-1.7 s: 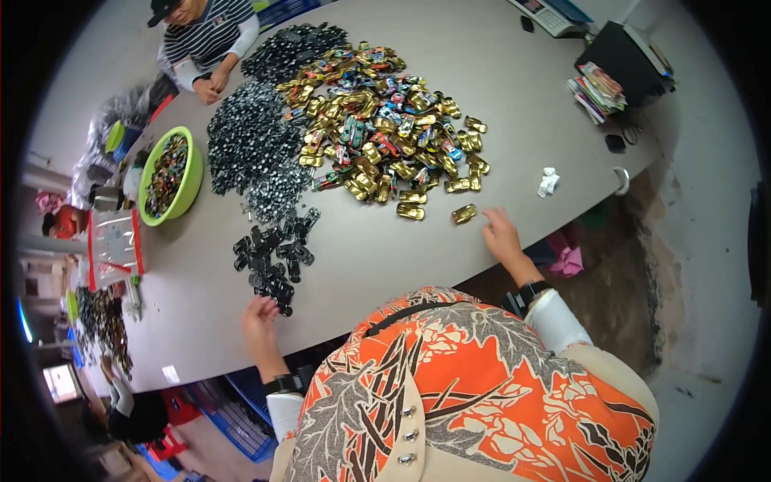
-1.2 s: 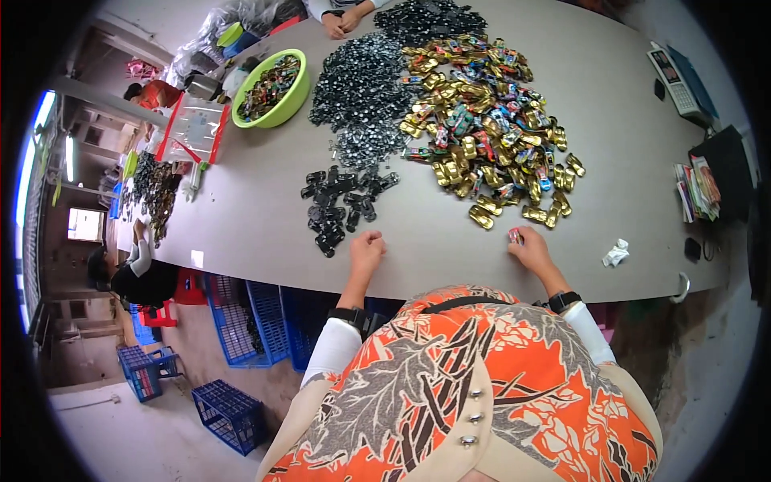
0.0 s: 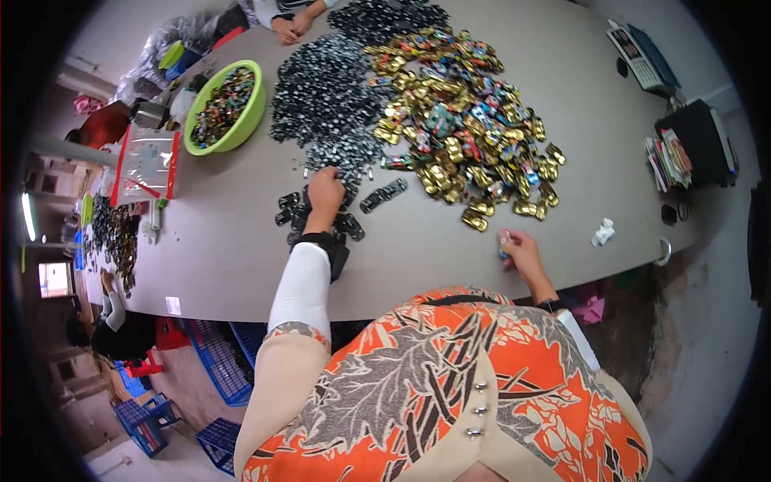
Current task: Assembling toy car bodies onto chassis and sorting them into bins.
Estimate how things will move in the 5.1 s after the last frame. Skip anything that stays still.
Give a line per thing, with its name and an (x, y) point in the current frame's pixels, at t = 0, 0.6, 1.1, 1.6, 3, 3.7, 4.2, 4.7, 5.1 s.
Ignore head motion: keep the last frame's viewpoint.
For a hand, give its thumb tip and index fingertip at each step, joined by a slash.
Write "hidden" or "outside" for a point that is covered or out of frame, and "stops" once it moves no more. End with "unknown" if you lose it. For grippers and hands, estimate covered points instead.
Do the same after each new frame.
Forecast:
red and blue toy car body: (505, 249) (508, 240) (511, 231) stops
black toy car chassis: (372, 201) (382, 221) (408, 254) (414, 248) (366, 263) stops
left hand: (334, 178)/(338, 173) (386, 209)/(379, 203) (400, 245)/(403, 236) (409, 243)/(413, 230) (323, 252)/(323, 246) (269, 170)/(264, 163) (275, 214)/(279, 210) (384, 270)/(382, 264) (364, 267)/(365, 261)
right hand: (504, 245)/(506, 236) (509, 235)/(507, 225) (480, 236)/(477, 232) (474, 239)/(471, 233) (494, 252)/(492, 244) (483, 283)/(482, 279) (549, 265)/(550, 259) (578, 214)/(584, 202) (578, 209)/(578, 204)

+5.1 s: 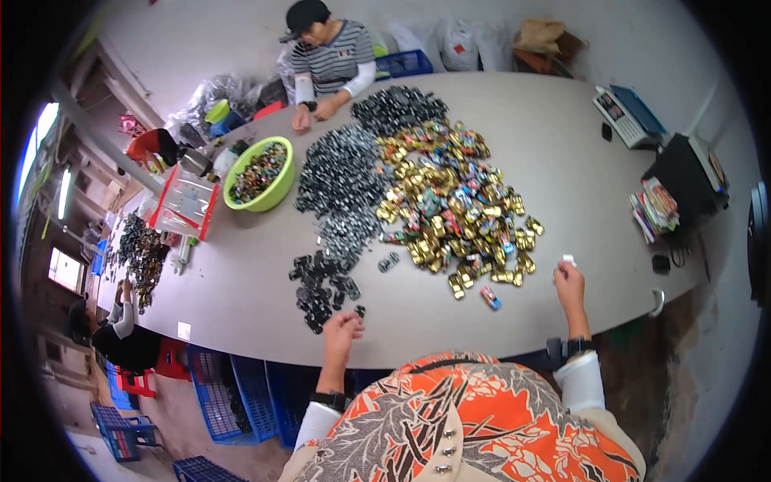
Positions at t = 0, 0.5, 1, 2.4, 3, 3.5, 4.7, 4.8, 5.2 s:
black toy car chassis: (359, 313) (359, 313) (359, 313) (359, 313) (359, 313) (359, 313) (359, 313) (364, 314) (380, 309)
left hand: (356, 320)/(358, 316) (362, 278)/(370, 276) (403, 287)/(409, 283) (374, 365)/(374, 364) (358, 424)/(359, 423) (357, 414)/(358, 410) (366, 319)/(364, 310) (367, 319)/(365, 315) (384, 306)/(387, 303)
right hand: (556, 272)/(556, 268) (445, 291)/(446, 292) (408, 206)/(405, 199) (468, 290)/(464, 287) (455, 311)/(454, 310) (432, 304)/(432, 302) (488, 339)/(490, 337) (498, 316)/(500, 310) (478, 303)/(476, 300)

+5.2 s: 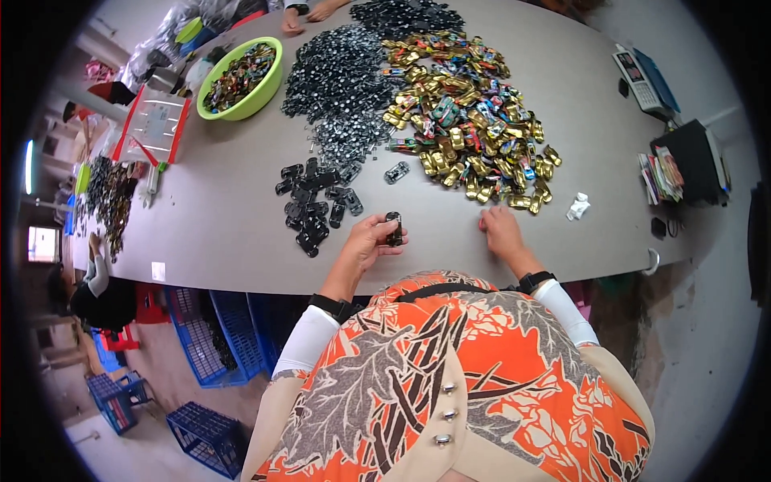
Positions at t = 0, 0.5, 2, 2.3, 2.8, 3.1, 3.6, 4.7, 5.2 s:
red and blue toy car body: hidden hidden (477, 189) (480, 192) (468, 200) (460, 201) (463, 202) (451, 199) (453, 205)
black toy car chassis: (394, 228) (388, 231) (443, 202) (450, 205) (455, 206) (455, 213) (455, 208) (459, 206) (444, 209)
left hand: (394, 223)/(395, 220) (387, 223)/(382, 224) (443, 201)/(437, 177) (451, 205)/(446, 178) (459, 211)/(459, 187) (456, 212)/(458, 186) (464, 219)/(474, 195) (468, 212)/(459, 192) (454, 215)/(456, 201)
right hand: (490, 227)/(488, 223) (473, 221)/(479, 216) (475, 212)/(479, 174) (479, 215)/(480, 179) (469, 218)/(468, 188) (464, 217)/(459, 191) (473, 206)/(476, 196) (476, 217)/(475, 208) (481, 200)/(482, 196)

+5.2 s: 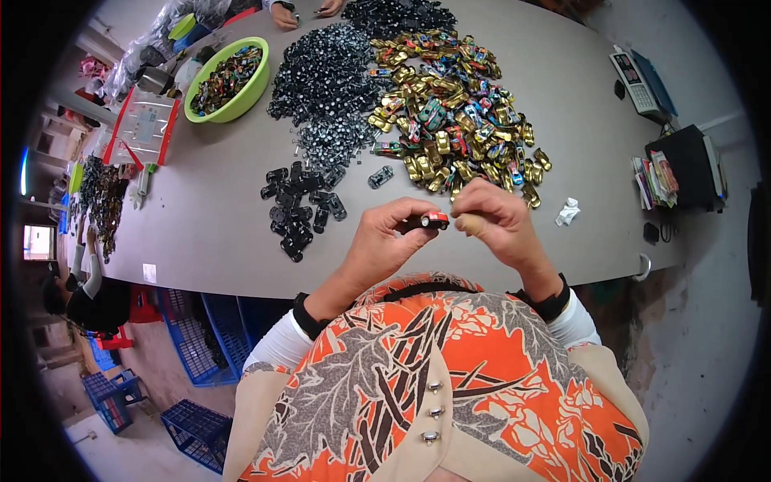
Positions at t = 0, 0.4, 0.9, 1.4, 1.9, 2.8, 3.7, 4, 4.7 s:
red and blue toy car body: (434, 219) (428, 246) (300, 304) hidden hidden hidden hidden hidden hidden
black toy car chassis: (424, 223) (428, 248) (301, 306) hidden hidden hidden hidden hidden hidden
black toy car chassis: (381, 177) (381, 177) (381, 177) (383, 177) (358, 198) (348, 243) (371, 226) (403, 207) (396, 204)
green and red toy car body: (389, 149) (389, 149) (389, 149) (383, 151) (382, 157) (403, 206) (420, 210) (425, 213) (417, 211)
left hand: (433, 230)/(436, 216) (432, 258)/(428, 246) (306, 311)/(302, 301) (374, 185)/(375, 177) (369, 210)/(357, 206) (356, 249)/(352, 227) (382, 220)/(378, 212) (417, 202)/(414, 198) (408, 204)/(408, 194)
right hand: (461, 216)/(463, 212) (442, 246)/(440, 241) (426, 223)/(426, 215) (409, 165)/(404, 161) (396, 164)/(391, 154) (413, 224)/(415, 219) (423, 215)/(420, 204) (426, 215)/(424, 203) (427, 210)/(432, 212)

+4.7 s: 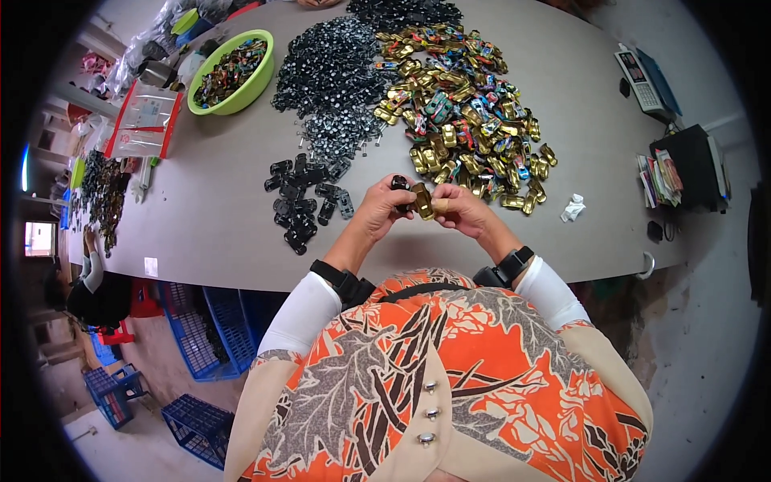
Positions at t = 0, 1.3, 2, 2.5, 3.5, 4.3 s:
black toy car chassis: (401, 194) (411, 194) (407, 186) (410, 188) (420, 203) (426, 209)
green and red toy car body: (423, 201) (433, 191) (434, 183) (436, 184) (425, 191) (434, 204)
left hand: (413, 194)/(413, 184) (406, 189)/(411, 176) (399, 184)/(403, 159) (405, 186)/(408, 162) (418, 195)/(427, 175) (437, 228)/(435, 217)
right hand: (432, 201)/(437, 203) (432, 198)/(435, 172) (436, 199)/(433, 165) (438, 199)/(437, 166) (429, 201)/(427, 186) (455, 209)/(451, 190)

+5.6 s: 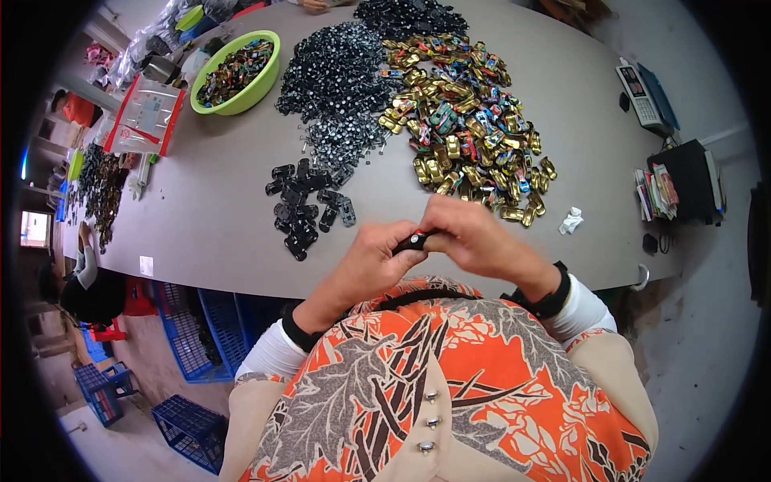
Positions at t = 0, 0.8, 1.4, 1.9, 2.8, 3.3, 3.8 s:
black toy car chassis: (346, 211) (346, 211) (355, 210) (361, 209) (364, 235) (365, 212) (378, 209)
green and gold toy car body: hidden hidden (452, 204) (409, 268) (383, 216) (388, 220) (423, 205)
left hand: (422, 254)/(424, 241) (274, 291)/(262, 284) (350, 220)/(354, 217) (359, 218)/(358, 214) (363, 224)/(364, 225) (372, 207)/(371, 194) (383, 200)/(387, 186)
right hand: (428, 242)/(429, 232) (452, 218)/(453, 213) (457, 215)/(460, 206) (452, 217)/(449, 205) (391, 227)/(386, 212) (410, 255)/(405, 241) (418, 206)/(419, 183)

